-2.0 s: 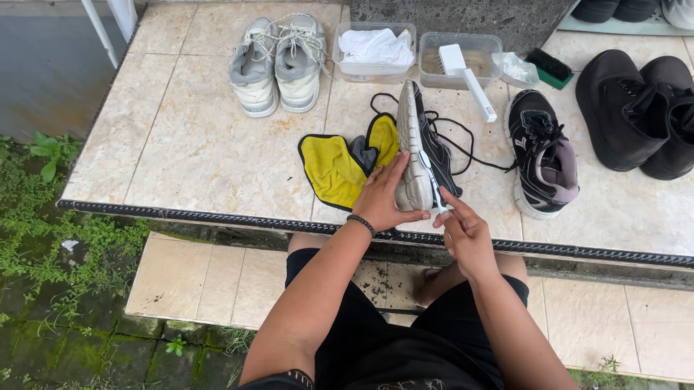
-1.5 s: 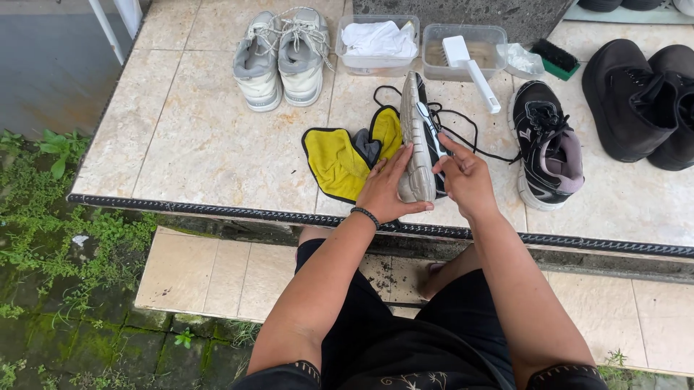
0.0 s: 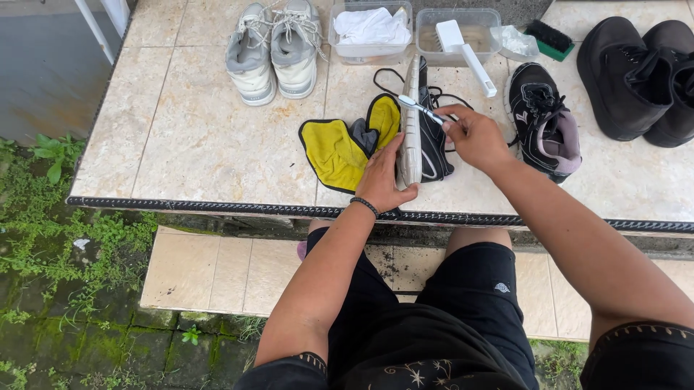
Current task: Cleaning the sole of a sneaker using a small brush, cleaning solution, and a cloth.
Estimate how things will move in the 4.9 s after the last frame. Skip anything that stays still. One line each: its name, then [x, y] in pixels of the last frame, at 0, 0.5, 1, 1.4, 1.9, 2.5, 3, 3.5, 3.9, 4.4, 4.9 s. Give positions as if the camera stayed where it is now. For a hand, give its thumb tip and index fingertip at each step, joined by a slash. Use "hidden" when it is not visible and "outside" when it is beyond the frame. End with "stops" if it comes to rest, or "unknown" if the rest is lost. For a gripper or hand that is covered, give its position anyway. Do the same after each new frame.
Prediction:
white and blue toothbrush: [430, 115] [431, 133] [440, 97] [437, 99] [442, 99] [445, 66] [434, 125] [442, 70] [432, 111] [442, 76] [425, 105]
right hand: [448, 126]/[437, 114] [446, 136]/[443, 138] [456, 102]/[451, 105] [455, 105]/[452, 105] [457, 108]/[453, 106] [455, 72]/[456, 75] [451, 131]/[446, 132] [453, 79]/[453, 78] [447, 119]/[444, 117] [453, 85]/[455, 92] [435, 116]/[435, 118]

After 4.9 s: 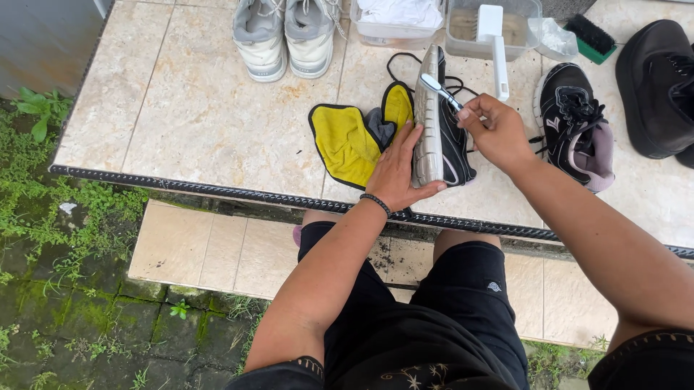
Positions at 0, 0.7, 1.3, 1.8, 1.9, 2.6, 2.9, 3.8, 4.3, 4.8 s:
white and blue toothbrush: [452, 101] [511, 18] [489, 35] [475, 33] [475, 33] [484, 55] [487, 53] [455, 142] [459, 71] [459, 92]
white long-handled scrub brush: [498, 49] [498, 49] [498, 49] [498, 49] [498, 49] [520, 48] stops
right hand: [461, 114]/[461, 116] [514, 50]/[512, 33] [498, 49]/[498, 36] [478, 42]/[479, 38] [479, 42]/[480, 39] [490, 65]/[493, 52] [489, 69]/[492, 58] [467, 158]/[456, 135] [471, 89]/[460, 67] [475, 109]/[460, 87]

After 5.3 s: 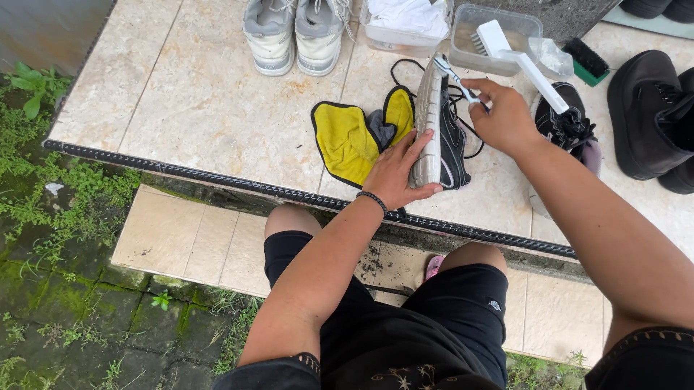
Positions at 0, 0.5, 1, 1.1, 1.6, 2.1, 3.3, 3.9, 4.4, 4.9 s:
white and blue toothbrush: [464, 89] [460, 80] [462, 85] [458, 100] [455, 76] [455, 137] [456, 106] [449, 161] [459, 136] [455, 149]
right hand: [475, 104]/[463, 84] [472, 95]/[459, 73] [471, 97]/[461, 78] [473, 121]/[457, 98] [464, 90]/[455, 67] [464, 158]/[455, 132] [461, 124]/[455, 100] [463, 180]/[453, 153] [466, 152]/[459, 126] [463, 167]/[458, 142]

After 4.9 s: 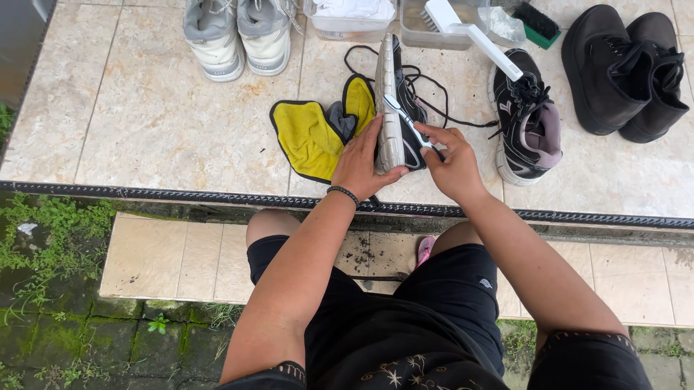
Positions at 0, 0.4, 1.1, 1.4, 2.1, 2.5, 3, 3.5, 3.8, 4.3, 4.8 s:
white and blue toothbrush: [416, 132] [419, 172] [422, 186] [413, 176] [412, 170] [415, 188] [411, 183] [410, 168] [411, 176] [410, 183] [408, 184]
right hand: [427, 149]/[418, 124] [427, 189]/[420, 164] [429, 207]/[426, 181] [422, 198]/[418, 171] [417, 189]/[416, 161] [417, 207]/[417, 180] [412, 202]/[416, 174] [411, 186]/[413, 157] [411, 193]/[414, 167] [410, 203]/[414, 176] [409, 205]/[411, 178]

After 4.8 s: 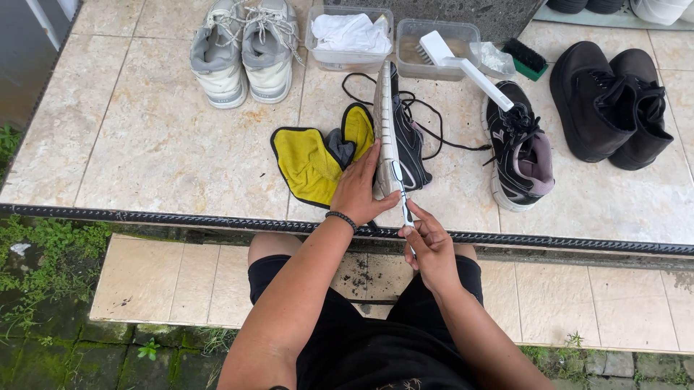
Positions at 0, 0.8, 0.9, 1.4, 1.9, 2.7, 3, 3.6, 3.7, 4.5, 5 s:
white and blue toothbrush: [406, 208] [396, 186] [397, 189] [399, 187] [407, 213] [404, 178] [414, 207] [452, 167] [456, 164] [458, 168] [452, 166]
yellow and gray cloth: [320, 158] [320, 158] [320, 158] [320, 158] [320, 158] [320, 158] [320, 158] [320, 158] [326, 160] [336, 167] [275, 112]
left hand: [400, 195]/[378, 140] [397, 191]/[377, 140] [397, 191]/[377, 139] [397, 192]/[377, 141] [400, 194]/[378, 140] [403, 192]/[377, 139] [403, 193]/[377, 140] [366, 171]/[362, 145] [340, 164]/[348, 139] [298, 138]/[303, 135] [209, 92]/[214, 79]
right hand: [406, 229]/[408, 202] [400, 204]/[401, 178] [400, 207]/[401, 180] [401, 204]/[402, 177] [411, 233]/[411, 208] [408, 195]/[409, 170] [419, 226]/[418, 201] [435, 184]/[436, 182] [424, 182]/[434, 177] stops

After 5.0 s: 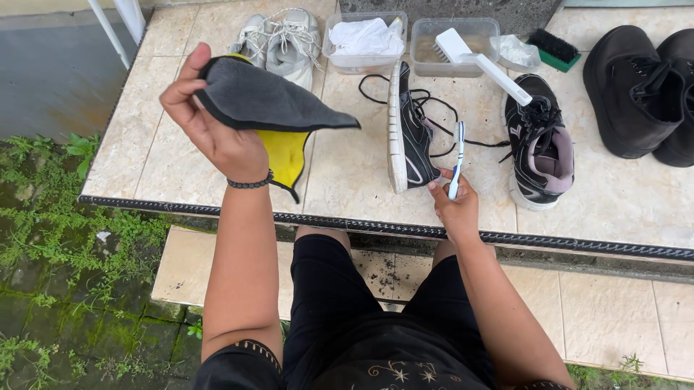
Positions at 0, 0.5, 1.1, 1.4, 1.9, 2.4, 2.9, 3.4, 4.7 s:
yellow and gray cloth: [273, 114] [320, 145] [332, 132] stops
left hand: [199, 98]/[203, 88] [304, 72]/[308, 72] [383, 48]/[389, 48] [399, 59]/[401, 42] [401, 61]/[405, 63] [412, 73]/[409, 66] [416, 90]/[407, 73] [402, 82]/[403, 80] [391, 103]/[396, 97]

